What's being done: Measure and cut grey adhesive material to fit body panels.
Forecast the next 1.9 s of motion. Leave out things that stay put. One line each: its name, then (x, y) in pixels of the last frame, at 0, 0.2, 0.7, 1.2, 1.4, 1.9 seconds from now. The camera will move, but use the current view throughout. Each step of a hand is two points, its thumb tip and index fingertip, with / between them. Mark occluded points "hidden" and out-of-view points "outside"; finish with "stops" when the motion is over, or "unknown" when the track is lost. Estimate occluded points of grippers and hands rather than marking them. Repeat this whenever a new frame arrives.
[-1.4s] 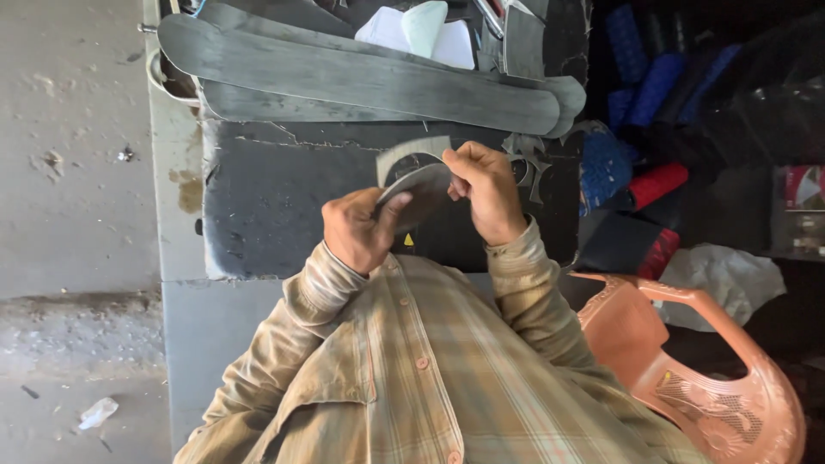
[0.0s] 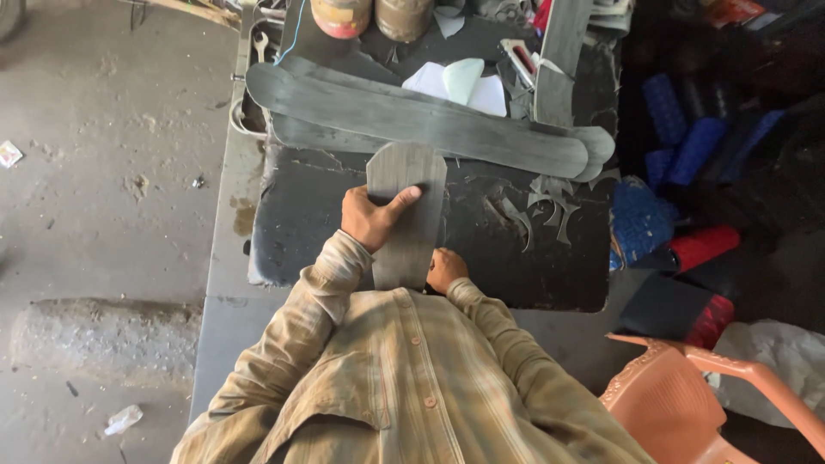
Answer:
grey strip with rounded end: (406, 214) (409, 213) (421, 215) (423, 207) (423, 207) (436, 207)
yellow utility knife: hidden (441, 235) (467, 194) (460, 215) (460, 215) (500, 202)
left hand: (415, 190)/(397, 201) (416, 183)/(407, 192) (423, 182)/(420, 196) (428, 182)/(425, 193) (430, 184)/(427, 194) (442, 192)/(437, 200)
right hand: (431, 261)/(435, 263) (438, 244)/(441, 247) (460, 206)/(456, 205) (463, 200)/(462, 222) (466, 193)/(458, 209) (504, 194)/(494, 217)

